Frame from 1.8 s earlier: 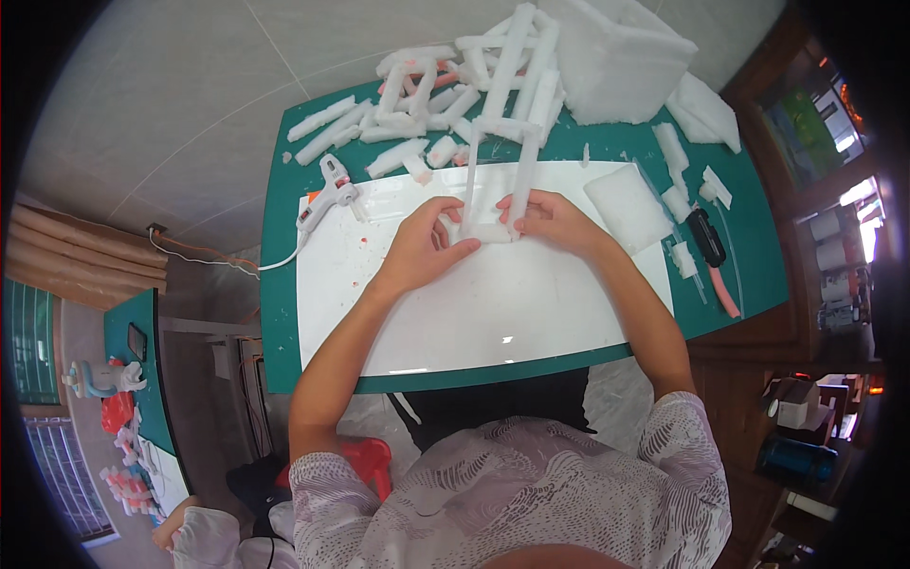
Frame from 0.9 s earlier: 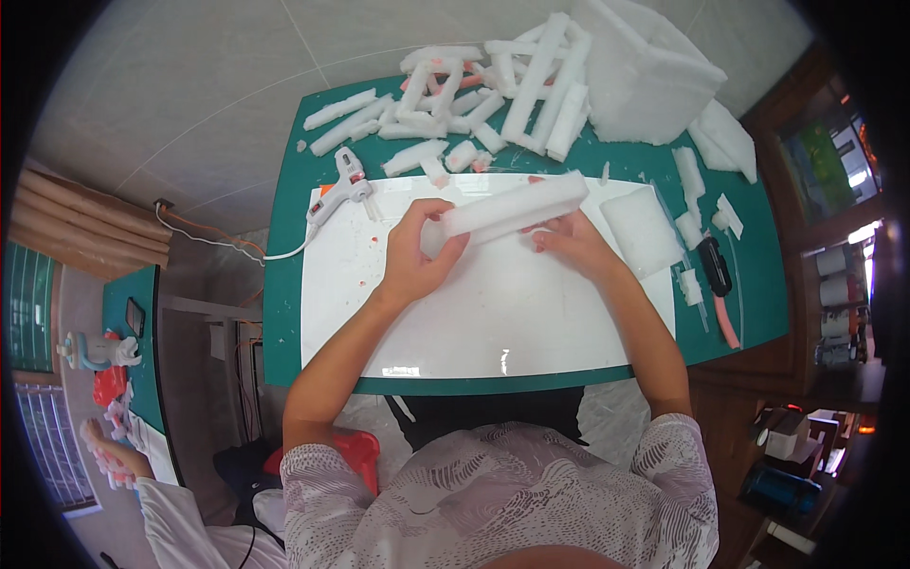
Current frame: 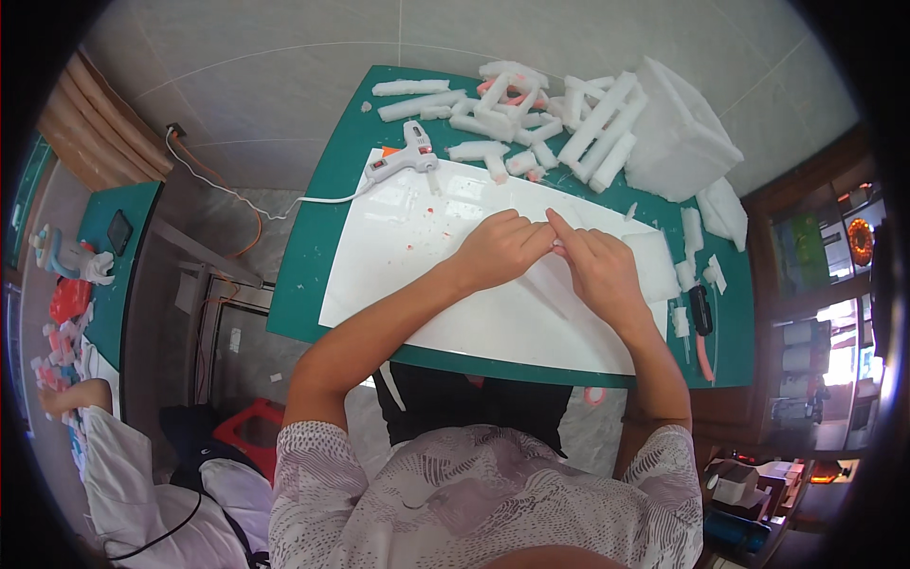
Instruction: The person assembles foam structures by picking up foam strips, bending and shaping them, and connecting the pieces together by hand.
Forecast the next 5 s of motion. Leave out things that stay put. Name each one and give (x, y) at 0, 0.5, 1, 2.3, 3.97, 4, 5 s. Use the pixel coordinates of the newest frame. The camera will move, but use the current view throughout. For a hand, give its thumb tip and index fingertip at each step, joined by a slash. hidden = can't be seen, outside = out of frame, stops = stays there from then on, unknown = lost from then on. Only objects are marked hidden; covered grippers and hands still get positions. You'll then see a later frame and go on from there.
white rectangular foam frame: (552, 277) (558, 285) (574, 279) (553, 199) (540, 219) (540, 219) (580, 243)
left hand: (546, 247)/(544, 240) (551, 243)/(553, 231) (529, 221)/(537, 213) (531, 223)/(537, 207) (550, 240)/(550, 229) (550, 241)/(550, 230) (520, 191)/(520, 187)
right hand: (558, 250)/(552, 213) (565, 240)/(552, 212) (624, 196)/(603, 192) (555, 250)/(564, 214) (548, 255)/(561, 252) (547, 256)/(560, 254) (575, 242)/(582, 243)

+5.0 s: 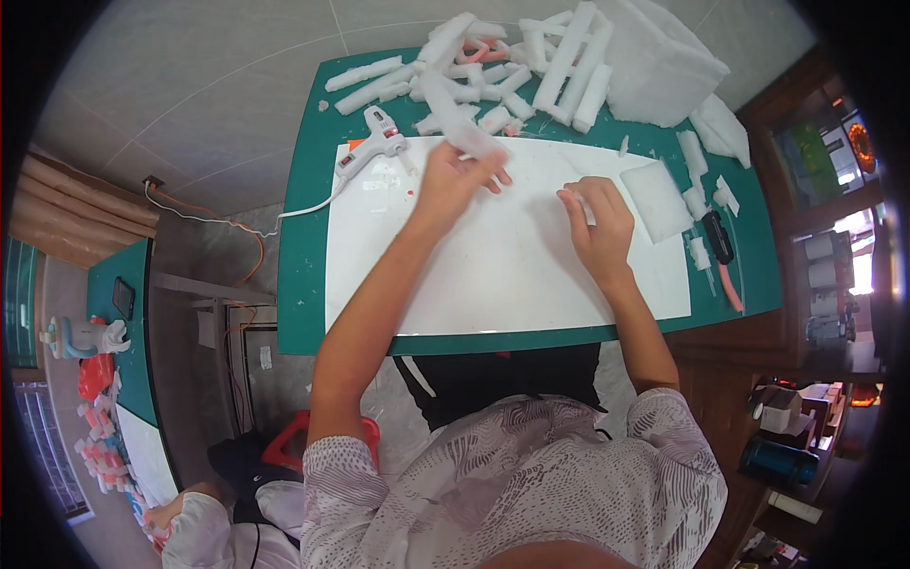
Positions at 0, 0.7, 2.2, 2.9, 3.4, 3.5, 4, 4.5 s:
white rectangular foam frame: (572, 192) (565, 207) (564, 220) (566, 220) (577, 186) (591, 178) (596, 175) (628, 165)
bent white foam strip: (438, 88) (435, 41) stops
left hand: (495, 151)/(495, 147) (528, 239)/(538, 227) (541, 247)/(539, 234) (545, 241)/(541, 247) (544, 214)/(541, 229) (543, 209)/(541, 225) (545, 205)/(542, 222) (516, 177)/(523, 178)
right hand: (566, 192)/(574, 191) (543, 251)/(546, 228) (548, 262)/(556, 240) (551, 260)/(560, 243) (550, 235)/(560, 223) (549, 232)/(560, 220) (550, 228)/(557, 217) (575, 223)/(588, 210)

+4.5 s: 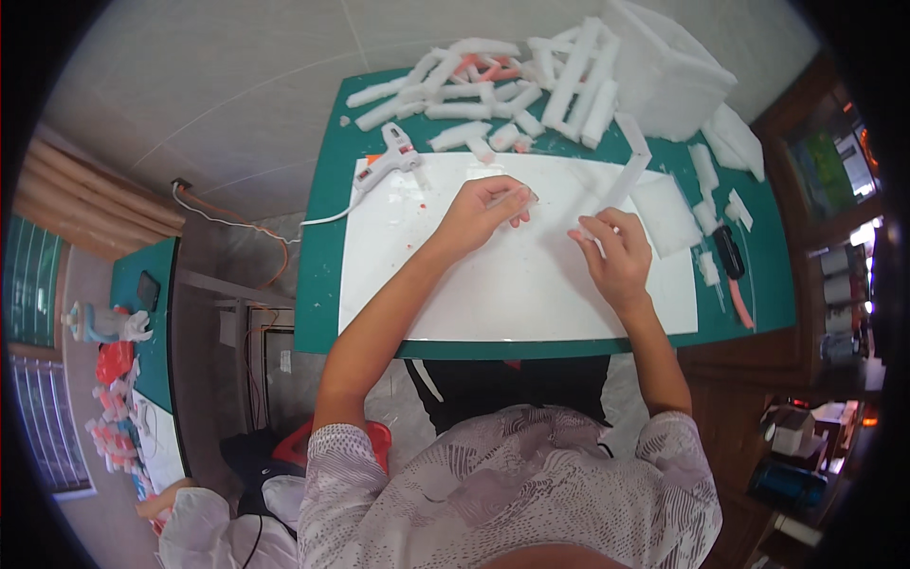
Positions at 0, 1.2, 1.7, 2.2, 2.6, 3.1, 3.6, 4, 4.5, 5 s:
white rectangular foam frame: (626, 178) (602, 247) (600, 252) (570, 258) (560, 249) (566, 251) (568, 258) (577, 267) (582, 283) (583, 291)
left hand: (518, 192)/(527, 193) (568, 238)/(575, 198) (551, 220)/(560, 196) (551, 226)/(555, 206) (548, 213)/(552, 205) (549, 220)/(549, 212) (551, 219)/(553, 217) (557, 224)/(558, 219) (561, 246)/(562, 244) (550, 255)/(560, 262)
right hand: (575, 236)/(587, 223) (640, 317)/(631, 310) (644, 305)/(637, 282) (563, 239)/(567, 230) (562, 234)/(563, 227) (561, 243)/(566, 238) (564, 246)/(569, 244) (565, 245)/(571, 241) (572, 275)/(578, 273) (570, 289)/(571, 284)

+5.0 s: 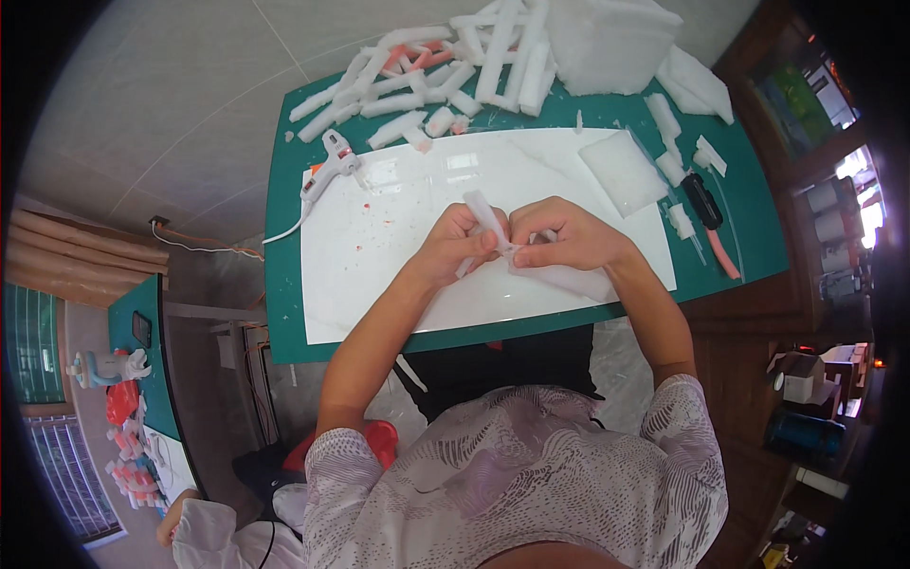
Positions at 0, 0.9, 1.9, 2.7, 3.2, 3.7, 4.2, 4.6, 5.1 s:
white rectangular foam frame: (533, 266) (530, 216) (521, 216) (482, 199) (304, 94) (317, 98) (309, 107) stops
small square white foam frame: (536, 80) (536, 80) (536, 80) (536, 80) (536, 80) (536, 80) (536, 80) (551, 85) (562, 118)
left hand: (489, 233)/(506, 239) (525, 242)/(535, 228) (515, 237)/(525, 227) (487, 214)/(493, 203) (309, 123)/(306, 110) (324, 107)/(323, 103) (394, 118)/(393, 106) (526, 85)/(512, 54) (515, 120)/(502, 58)
right hand: (517, 265)/(521, 260) (546, 151)/(550, 146) (528, 188)/(536, 162) (537, 182)/(535, 173) (576, 253)/(575, 248) (579, 261)/(577, 253) (576, 260)/(574, 253) (578, 259)/(574, 255) (590, 198)/(617, 153)

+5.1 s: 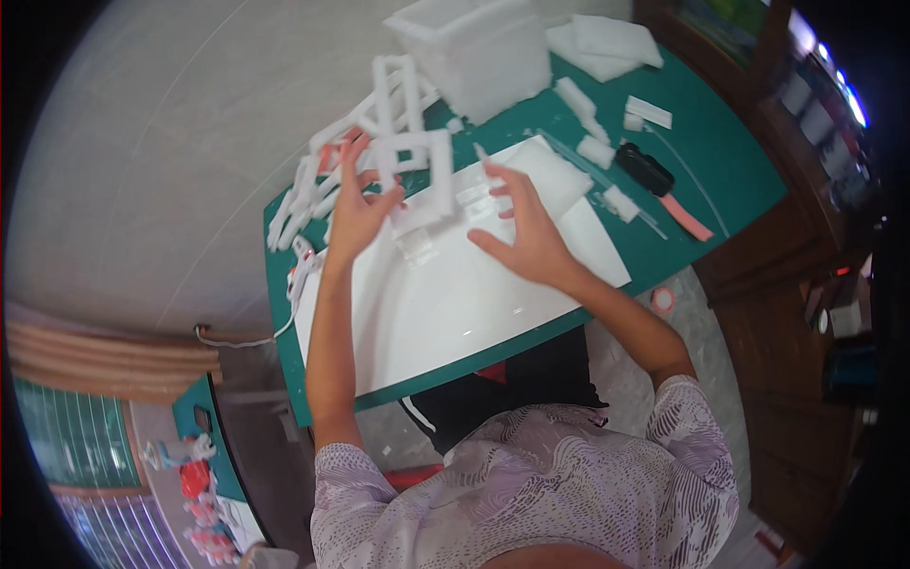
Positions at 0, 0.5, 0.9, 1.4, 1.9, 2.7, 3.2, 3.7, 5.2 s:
small square white foam frame: (417, 178) (411, 338) (403, 323) (420, 265) (399, 294) (341, 327) (327, 308) (438, 255) (393, 309)
left hand: (397, 190)/(367, 142) (408, 316)/(396, 289) (359, 311)/(346, 306) (454, 278)/(437, 255) (431, 292)/(411, 295) (359, 320)/(340, 304) (270, 287)/(305, 251) (346, 285)/(338, 260) (420, 327)/(383, 293)
right hand: (476, 233)/(482, 179) (424, 316)/(399, 297) (445, 210)/(446, 177) (423, 190)/(432, 159) (403, 175)/(414, 136) (381, 321)/(355, 280) (373, 320)/(366, 277) (451, 206)/(434, 184) (395, 319)/(394, 278)

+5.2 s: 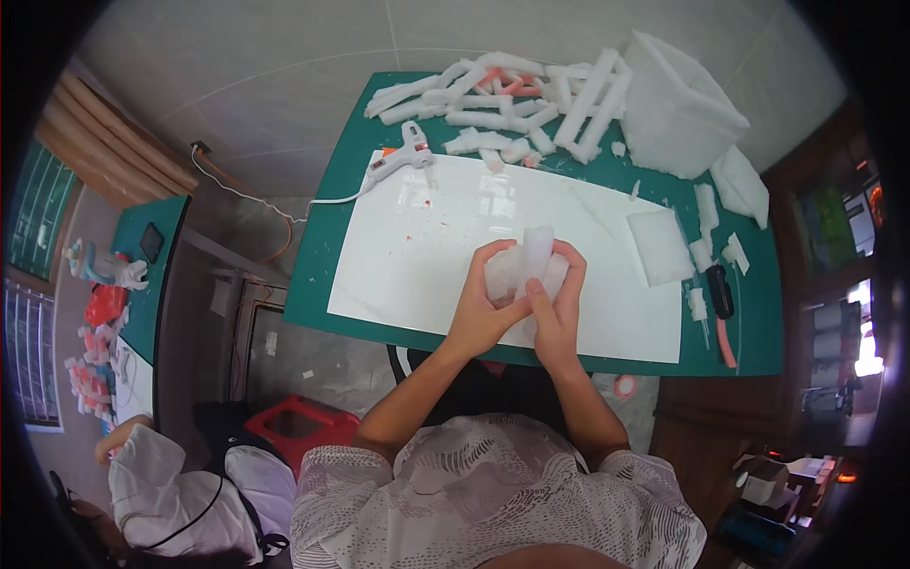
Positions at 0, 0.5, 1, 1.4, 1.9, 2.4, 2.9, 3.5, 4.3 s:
small square white foam frame: (526, 267) (373, 142) (404, 94) (390, 115) (390, 115) (390, 115) (390, 115) (390, 115) hidden
long narrow white foam frame: (593, 104) (593, 104) (593, 104) (593, 104) (593, 104) (593, 104) (587, 104) (571, 123) (519, 155)
left hand: (538, 301)/(512, 244) (390, 167)/(359, 125) (388, 112)/(391, 86) (371, 92)/(365, 77) (479, 134)/(490, 109) (485, 178)/(497, 161) (504, 217)/(512, 209) (526, 207)/(518, 177) (503, 242)/(500, 218)
right hand: (533, 281)/(552, 242) (522, 278)/(549, 225) (585, 323)/(600, 298) (584, 322)/(591, 300) (585, 321)/(587, 306) (587, 295)/(591, 268) (560, 150)/(574, 121) (562, 214)/(573, 181) (515, 243)/(509, 228)

